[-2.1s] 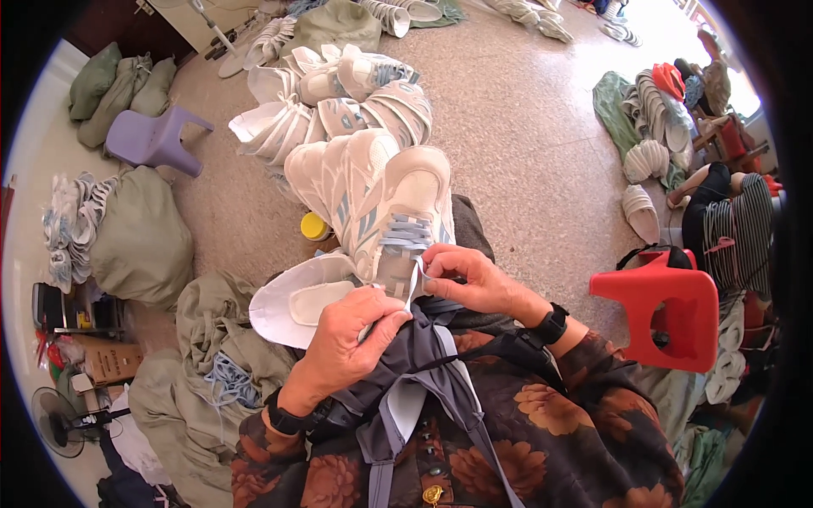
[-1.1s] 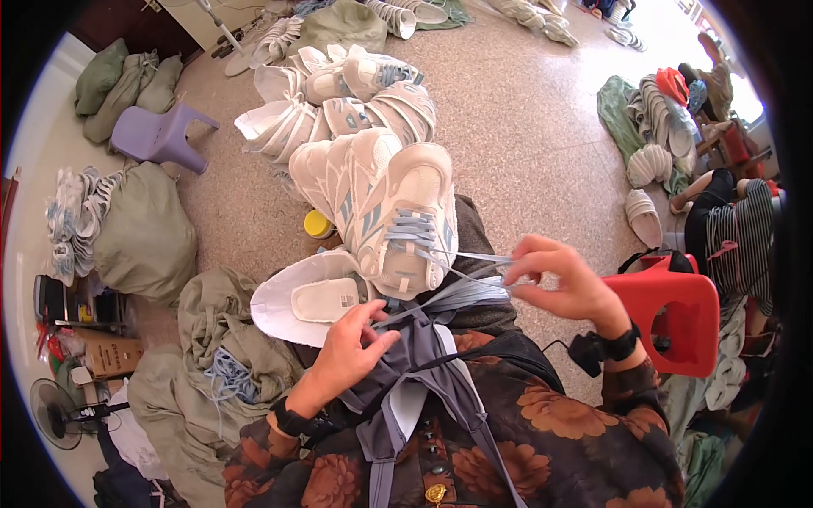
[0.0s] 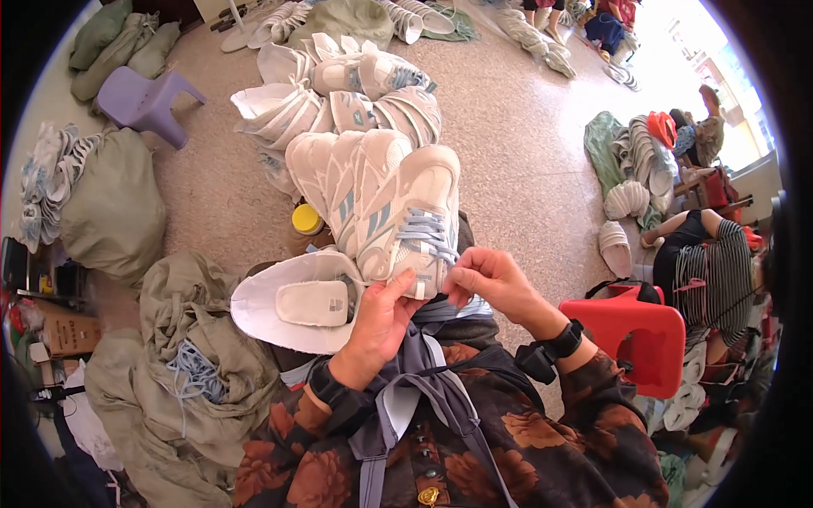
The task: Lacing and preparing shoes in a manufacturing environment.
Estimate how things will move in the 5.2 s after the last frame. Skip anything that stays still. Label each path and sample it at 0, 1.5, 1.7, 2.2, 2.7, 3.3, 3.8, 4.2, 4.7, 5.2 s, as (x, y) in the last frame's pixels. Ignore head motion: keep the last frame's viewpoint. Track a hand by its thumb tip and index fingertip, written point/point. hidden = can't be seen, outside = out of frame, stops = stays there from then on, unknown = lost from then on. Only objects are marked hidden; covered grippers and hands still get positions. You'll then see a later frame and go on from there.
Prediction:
light blue shoelace: (426, 234) (423, 234) (422, 232) (420, 236) (418, 238) (416, 233) (411, 241) (405, 249) (418, 240) (417, 236)
right hand: (457, 268)/(453, 270) (450, 264)/(447, 256) (447, 261)/(447, 255) (441, 261)/(445, 261) (436, 262)/(441, 262) (432, 261)/(435, 258) (396, 236)/(403, 231) (391, 207)/(388, 196) (448, 262)/(443, 249) (445, 253)/(442, 247)

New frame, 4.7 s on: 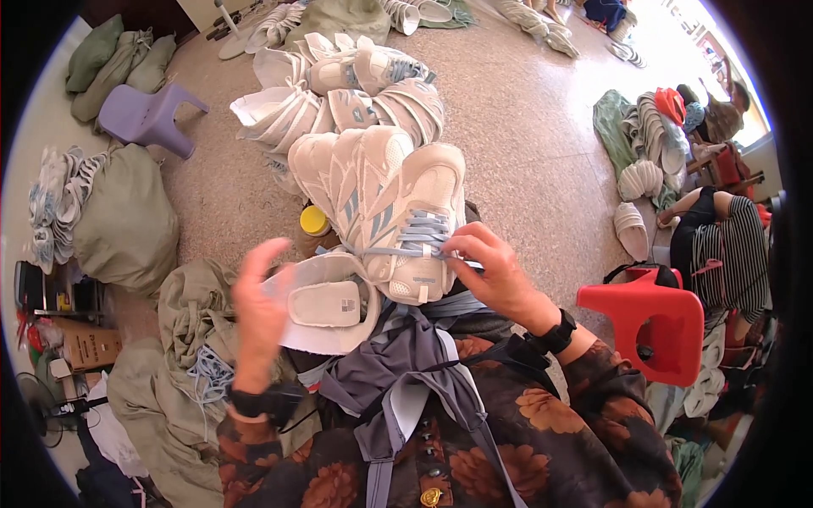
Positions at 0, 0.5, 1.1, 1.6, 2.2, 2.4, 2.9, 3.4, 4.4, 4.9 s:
light blue shoelace: (424, 236) (424, 233) (425, 235) (420, 232) (436, 232) (426, 228) (441, 235) (420, 230) (415, 227) (421, 232)
left hand: (290, 269)/(281, 244) (400, 261)/(405, 249) (404, 266)/(402, 253) (408, 262)/(408, 249) (429, 257)/(433, 248) (428, 258)/(430, 251) (429, 259)/(435, 249) (411, 252)/(417, 244) (346, 249)/(355, 243) (287, 242)/(294, 230)
right hand: (457, 258)/(451, 245) (453, 248)/(450, 243) (448, 271)/(455, 263) (438, 253)/(442, 248) (456, 261)/(459, 251) (445, 262)/(445, 248) (450, 262)/(446, 257) (447, 246)/(439, 238) (434, 254)/(444, 244) (442, 262)/(458, 255)

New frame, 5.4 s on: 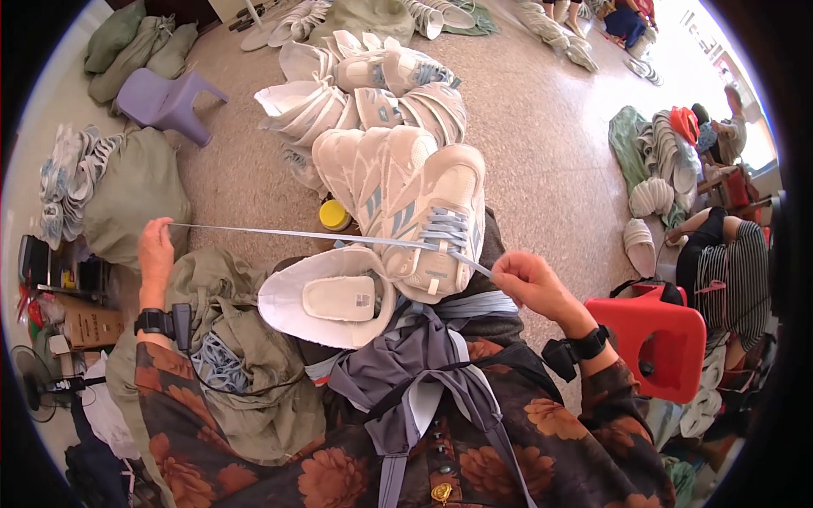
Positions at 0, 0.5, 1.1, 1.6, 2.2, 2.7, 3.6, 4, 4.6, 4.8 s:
left hand: (165, 225)/(169, 218) (378, 262)/(381, 263) (411, 240)/(414, 235) (405, 243)/(409, 238) (410, 241)/(408, 237) (462, 284)/(455, 253) (456, 271)/(459, 248) (448, 261)/(459, 245) (414, 270)/(416, 268) (432, 286)/(437, 277)
right hand: (496, 276)/(503, 284) (645, 212)/(640, 242) (681, 217)/(674, 212) (544, 251)/(536, 249) (480, 260)/(475, 255) (480, 252)/(482, 250) (469, 258)/(480, 251) (471, 256)/(479, 256) (475, 263)/(486, 264) (474, 265)/(484, 266)

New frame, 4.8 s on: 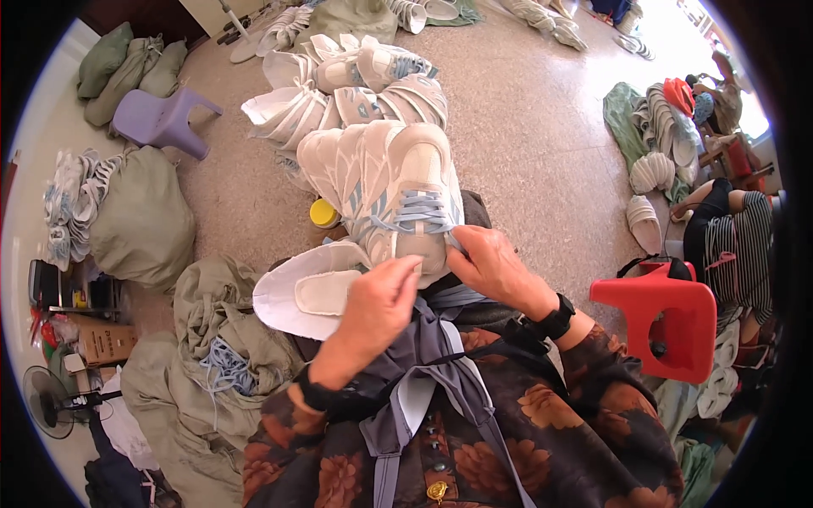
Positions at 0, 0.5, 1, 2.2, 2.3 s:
left hand: (413, 273)/(418, 263) (295, 268)/(295, 262) (399, 271)/(396, 254) (294, 350)/(286, 351) (310, 349)/(301, 346)
right hand: (456, 249)/(467, 250) (456, 251)/(469, 242) (455, 236)/(460, 228) stops

